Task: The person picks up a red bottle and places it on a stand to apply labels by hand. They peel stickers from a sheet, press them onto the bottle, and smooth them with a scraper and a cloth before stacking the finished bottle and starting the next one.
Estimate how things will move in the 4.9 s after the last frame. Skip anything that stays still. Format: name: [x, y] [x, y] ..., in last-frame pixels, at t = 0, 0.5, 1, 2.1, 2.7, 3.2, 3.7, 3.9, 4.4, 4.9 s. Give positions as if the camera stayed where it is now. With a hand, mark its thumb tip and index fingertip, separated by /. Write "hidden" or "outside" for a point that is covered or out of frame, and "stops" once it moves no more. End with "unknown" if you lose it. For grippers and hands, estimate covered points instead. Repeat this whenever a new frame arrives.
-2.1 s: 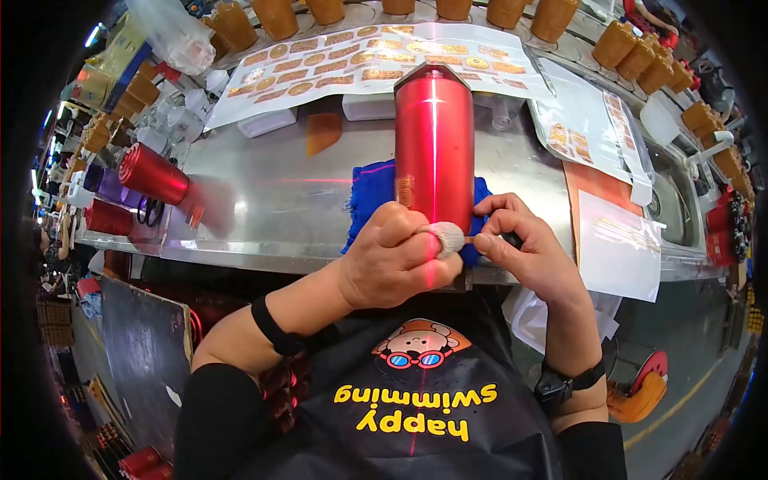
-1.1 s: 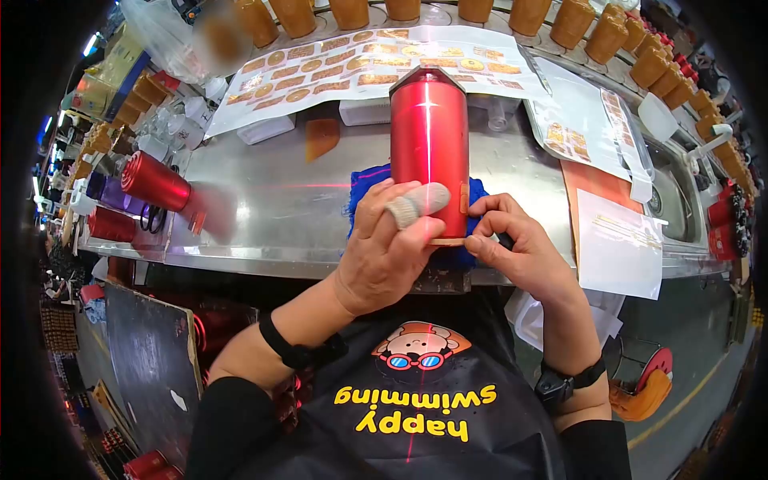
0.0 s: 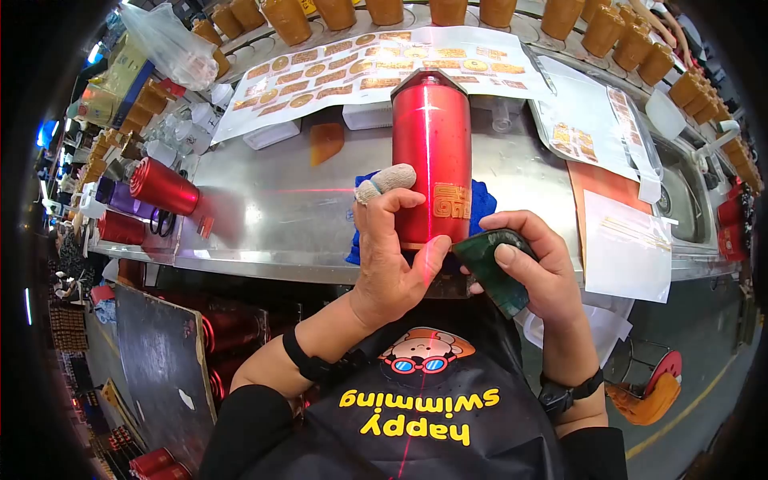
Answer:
green scraper: [493, 266] [495, 265] [496, 264] [486, 260] [456, 266] [456, 265] [458, 264] [472, 264] [479, 212] [443, 211]
left hand: [439, 239]/[416, 196] [439, 237]/[419, 194] [442, 238]/[416, 194] [416, 262]/[420, 225] [426, 243]/[427, 182] [431, 249]/[407, 180] [429, 254]/[386, 176] [432, 250]/[382, 170] [428, 247]/[390, 173] [419, 246]/[382, 182]
right hand: [498, 253]/[482, 224] [497, 250]/[483, 224] [500, 248]/[486, 222] [491, 265]/[491, 249] [473, 277]/[466, 269] [477, 276]/[469, 266] [478, 276]/[471, 266] [486, 273]/[482, 261] [470, 195]/[478, 188] [437, 193]/[450, 180]

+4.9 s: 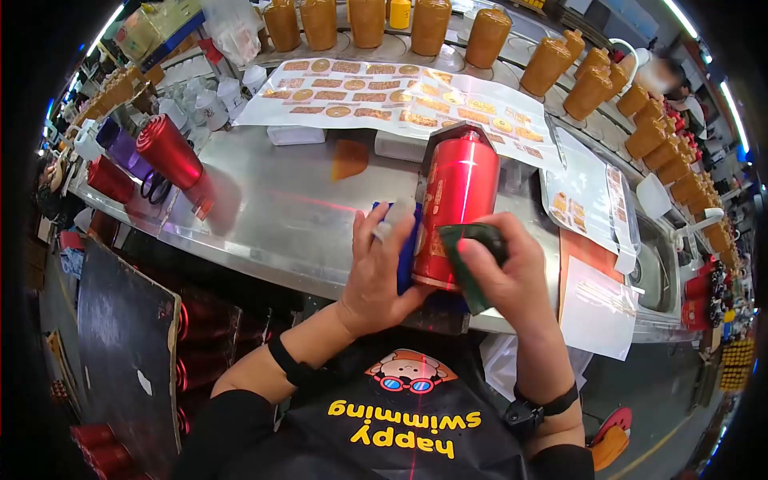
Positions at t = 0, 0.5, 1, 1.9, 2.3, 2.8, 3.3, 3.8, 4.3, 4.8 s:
green scraper: [469, 258] [494, 255] [490, 253] [503, 268] [515, 279] [508, 278] [485, 265] [479, 254] [471, 253] hidden
left hand: [433, 282]/[423, 220] [435, 287]/[405, 210] [440, 288]/[400, 201] [451, 294]/[470, 232] [466, 312]/[488, 282] [439, 303]/[462, 262] [440, 286]/[421, 204] [446, 289]/[418, 204] [448, 287]/[421, 201] [449, 284]/[438, 202]
right hand: [468, 242]/[479, 232] [493, 237]/[495, 236] [484, 262]/[497, 244] [509, 251]/[504, 251] [524, 261]/[519, 262] [503, 270]/[506, 263] [473, 277]/[480, 251] [474, 268]/[482, 250] [467, 235]/[480, 235] [581, 225]/[571, 204]

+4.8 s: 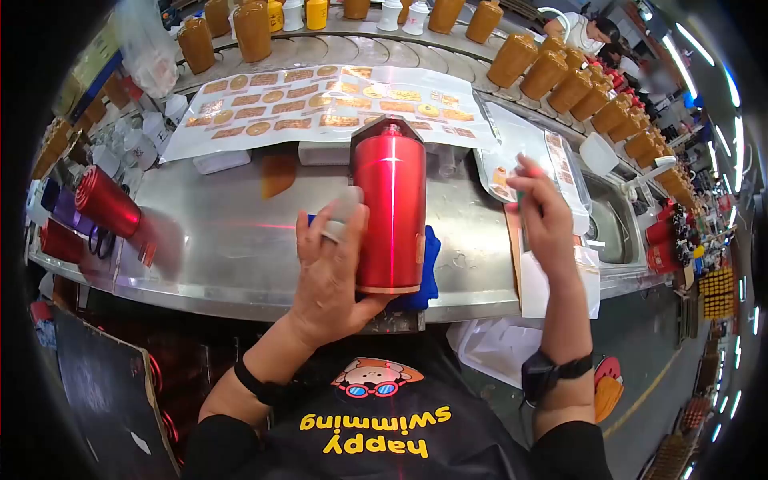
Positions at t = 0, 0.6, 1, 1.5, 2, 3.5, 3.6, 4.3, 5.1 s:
green scraper: hidden hidden hidden hidden hidden [449, 193] [447, 192] [462, 220] [426, 263]
small gold text decal: [457, 115] [464, 100] [468, 95] [421, 197] [401, 194] stops
left hand: [394, 287]/[363, 209] [390, 290]/[362, 209] [389, 293]/[348, 203] [393, 290]/[356, 203] [380, 284]/[353, 192] [392, 167]/[357, 143] [391, 170]/[355, 144] [394, 184]/[354, 144] [403, 192]/[353, 147]
right hand: [523, 200]/[509, 181] [473, 97]/[480, 96] [474, 87]/[480, 91] [440, 177]/[441, 166] [414, 179]/[414, 168] [418, 223]/[416, 179] [416, 224]/[415, 178] [460, 219]/[460, 178] [433, 246]/[425, 220]

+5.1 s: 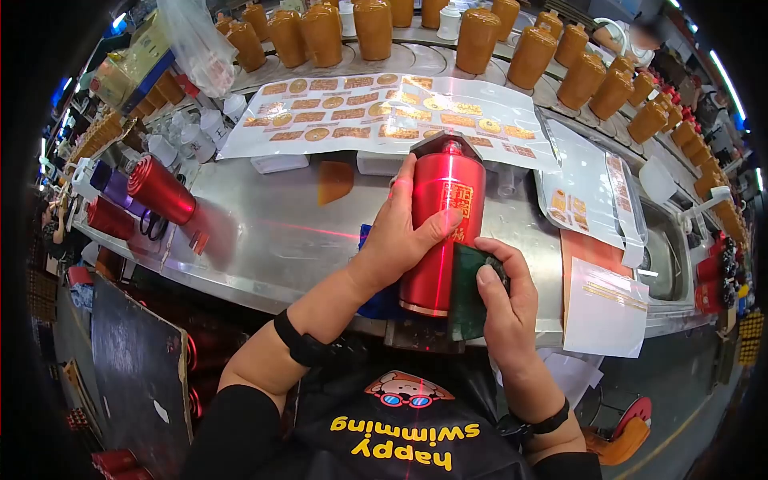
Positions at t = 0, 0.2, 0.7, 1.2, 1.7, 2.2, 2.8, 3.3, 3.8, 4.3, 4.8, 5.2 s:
red bottle: [442, 228] [440, 226] [441, 226] [443, 232] [446, 235] [445, 237] [426, 249] [185, 371] [95, 422] [106, 426] [109, 432] [98, 427]
green scraper: [472, 289] [470, 289] [470, 289] [455, 196] [507, 169] [516, 198] [527, 242] [485, 277] [315, 311] [213, 237] hidden hidden
small gold text decal: [457, 209] [456, 207] [460, 207] [457, 207] [453, 208] [449, 219] [446, 230] [192, 340] hidden hidden hidden hidden
left hand: [456, 214]/[410, 161] [453, 214]/[410, 161] [452, 212]/[410, 158] [433, 242]/[404, 176] [424, 285]/[420, 213] [420, 130]/[433, 134] [461, 158]/[467, 179] [91, 283]/[112, 268] unknown
right hand: [481, 272]/[476, 244] [483, 271]/[480, 243] [481, 270]/[479, 244] [448, 208]/[453, 193] [486, 179]/[495, 163] [442, 212]/[442, 202] [512, 247]/[522, 225] [493, 255]/[486, 231] [296, 292]/[297, 275] [197, 218]/[195, 189] [139, 175]/[136, 166] [132, 177]/[132, 162]

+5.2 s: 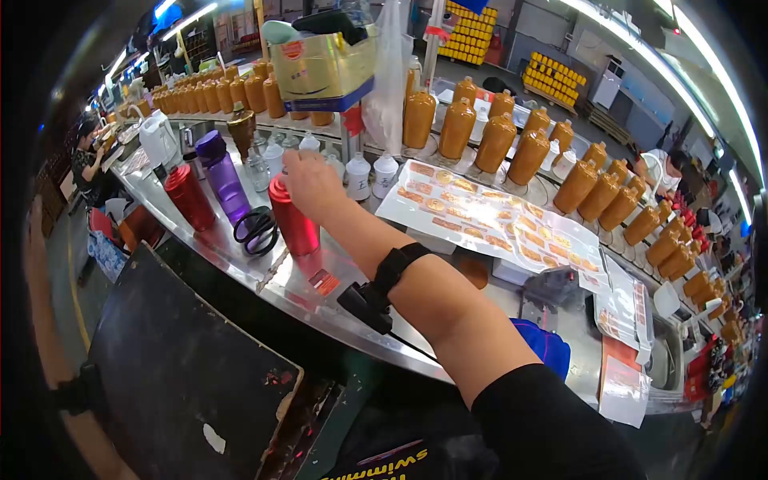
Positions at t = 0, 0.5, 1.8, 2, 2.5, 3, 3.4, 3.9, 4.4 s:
red bottle: [83, 405] [94, 418] hidden hidden hidden hidden hidden hidden hidden
red bottle: [294, 216] [344, 224] [555, 332] [552, 332] [547, 329] [543, 331] [543, 331] [542, 335] [533, 341]
large gold two-character decal: hidden hidden [621, 323] [621, 323] [621, 323] [622, 318] [624, 304] [625, 280] [625, 280]
right hand: [283, 181]/[290, 164] [348, 173]/[360, 170] [592, 345]/[589, 326] [585, 352]/[584, 330] [632, 334]/[623, 324] [625, 323]/[619, 318] [627, 318]/[619, 311] [622, 292]/[616, 286] [620, 273]/[623, 267]

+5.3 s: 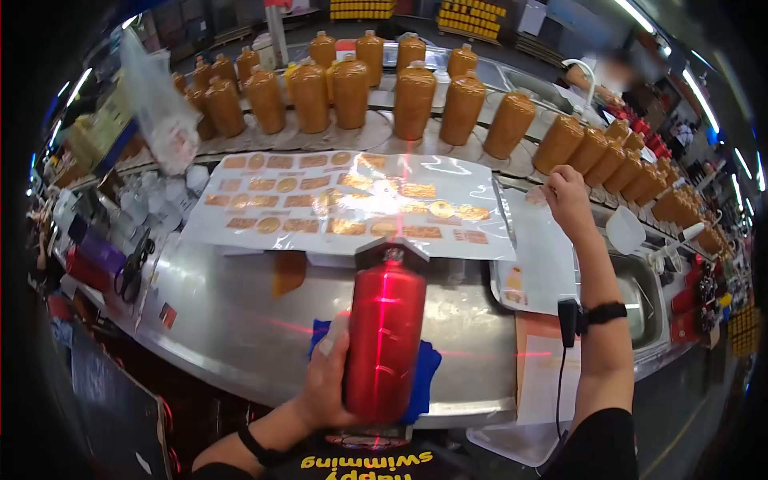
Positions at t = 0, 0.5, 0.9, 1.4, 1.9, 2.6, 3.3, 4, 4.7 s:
green scraper: hidden hidden hidden [418, 279] [416, 277] [415, 278] [432, 363] [436, 356] [442, 280]
large gold two-character decal: [536, 196] [389, 407] [375, 346] [371, 335] [371, 332] [369, 329] [380, 324] [379, 325] [373, 328]
left hand: [383, 404]/[347, 334] [383, 410]/[344, 330] [361, 359]/[340, 288] [378, 342]/[356, 282] [367, 330]/[356, 279] [377, 336]/[356, 279] [369, 315]/[359, 270] [366, 291]/[359, 259] [354, 276]/[363, 236]
right hand: [546, 188]/[549, 183] [468, 325]/[484, 316] [400, 297]/[411, 287] [391, 282]/[400, 276] [390, 280]/[400, 276] [392, 278]/[402, 274] [407, 321]/[425, 283] [415, 317]/[431, 280] [428, 267]/[442, 253]

